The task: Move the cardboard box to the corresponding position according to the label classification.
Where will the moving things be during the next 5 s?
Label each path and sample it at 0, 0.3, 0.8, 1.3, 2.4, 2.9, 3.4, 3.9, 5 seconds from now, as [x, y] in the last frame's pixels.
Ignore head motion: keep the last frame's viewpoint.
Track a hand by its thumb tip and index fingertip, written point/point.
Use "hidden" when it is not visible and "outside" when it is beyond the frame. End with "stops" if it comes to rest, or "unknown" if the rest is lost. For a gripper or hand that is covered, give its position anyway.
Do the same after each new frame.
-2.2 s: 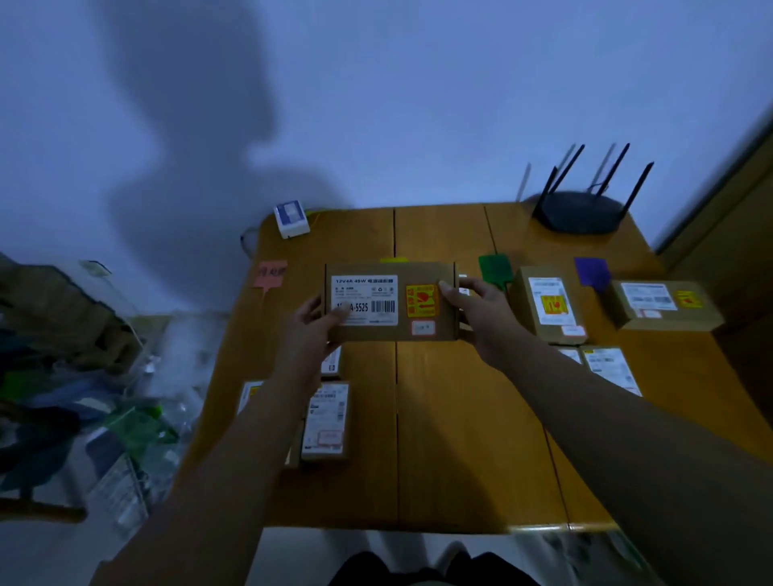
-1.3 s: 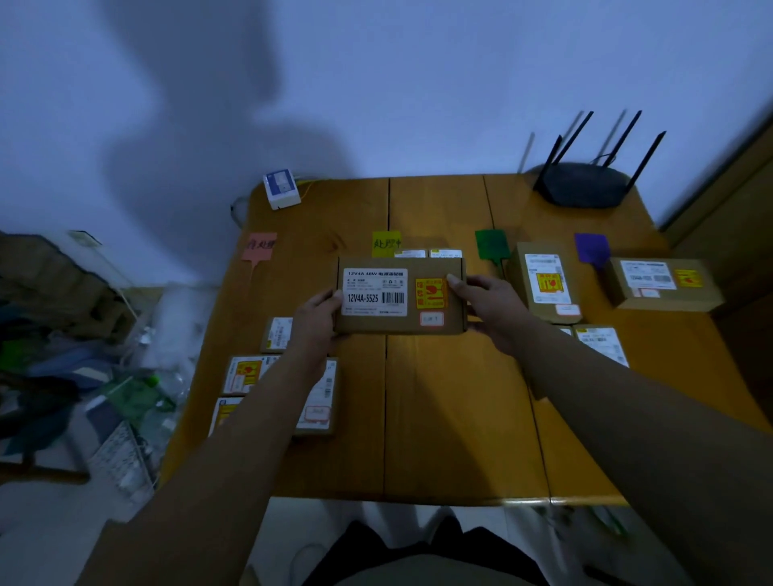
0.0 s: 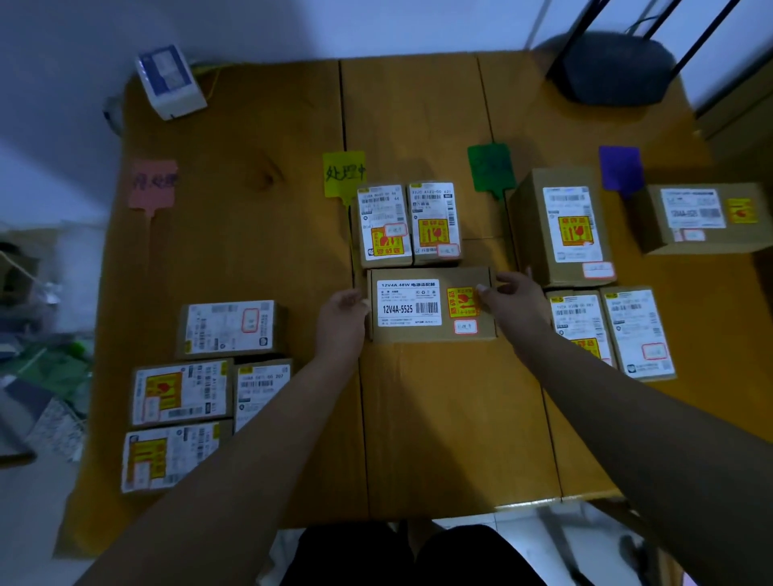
small cardboard box with white label: [231, 329] [231, 329] [231, 329] [233, 326] [89, 195] [261, 195] [603, 240] outside [712, 293]
left hand: [364, 300]/[360, 290] [319, 294]/[327, 285] [160, 343]/[164, 336] [186, 323]/[195, 328] [5, 182]/[64, 181] [205, 206]/[207, 179] [564, 250]/[559, 228] outside/[745, 290] [699, 293]/[697, 301]
right hand: [479, 283]/[497, 276] [395, 280]/[399, 277] [236, 320]/[253, 310] [263, 313]/[284, 301] [113, 256]/[166, 221] [287, 251]/[311, 230] [643, 282]/[609, 266] outside [735, 307]/[713, 306]

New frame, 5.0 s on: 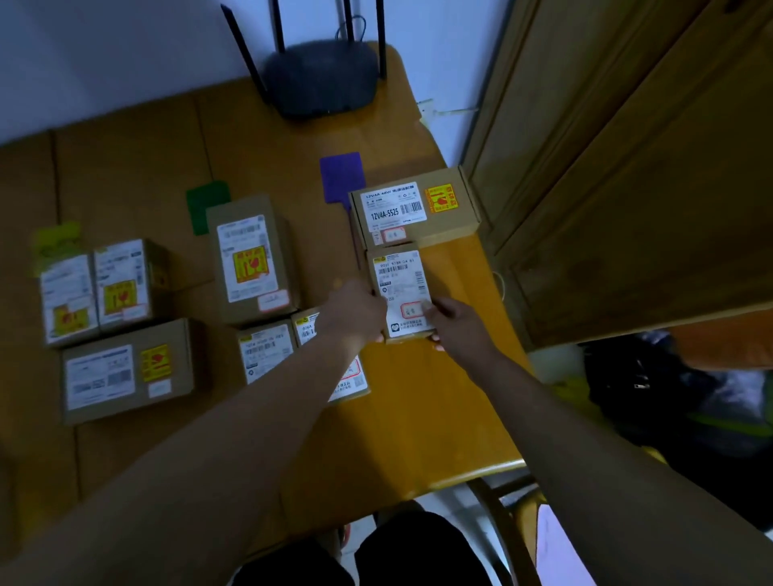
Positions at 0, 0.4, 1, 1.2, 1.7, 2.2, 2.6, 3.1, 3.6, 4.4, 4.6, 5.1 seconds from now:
small cardboard box with white label: [402, 292] [398, 277] stops
left hand: [382, 297]/[386, 305] [359, 272]/[354, 270] outside outside outside outside outside outside outside outside outside outside
right hand: [425, 302]/[419, 302] [432, 266]/[433, 268] [25, 303]/[42, 302] outside outside outside outside outside outside outside outside outside

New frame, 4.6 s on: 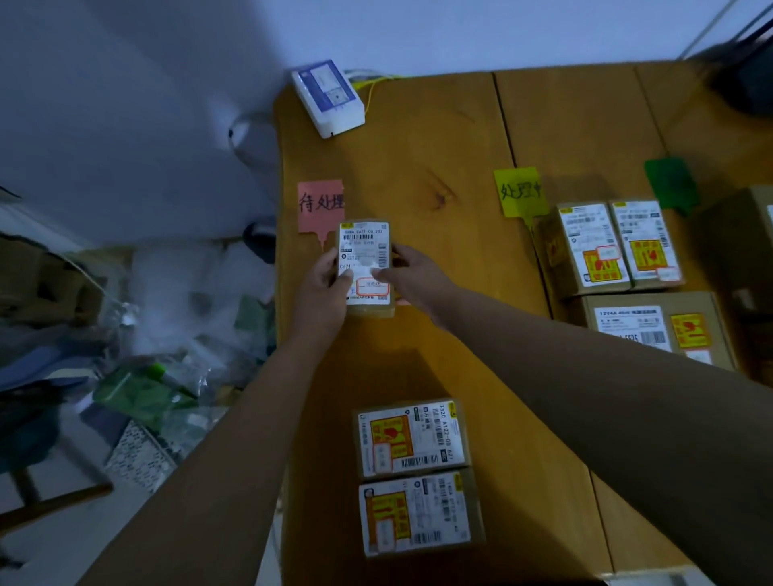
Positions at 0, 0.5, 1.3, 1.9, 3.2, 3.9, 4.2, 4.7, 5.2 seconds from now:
small box with white label and yellow sticker: [411, 437] [411, 437] [410, 438] [408, 442] [479, 330] [421, 398] [397, 403] [377, 373] [394, 383]
small box with white label and yellow sticker: [417, 511] [417, 511] [421, 514] [445, 500] [627, 318] [511, 389] [463, 397] [435, 369] [462, 392]
left hand: [348, 275]/[352, 250] [328, 317]/[304, 284] [354, 499]/[325, 486] [418, 462]/[365, 434] [437, 334]/[382, 271] [386, 395]/[380, 369] [366, 398]/[362, 387] [352, 376]/[347, 366] [446, 351]/[443, 356]
right hand: [375, 272]/[379, 251] [390, 321]/[414, 280] [448, 445]/[476, 382] [462, 465]/[501, 435] [647, 318]/[609, 267] [514, 376]/[517, 355] [463, 383]/[471, 389] [440, 358]/[442, 359] [509, 340]/[504, 331]

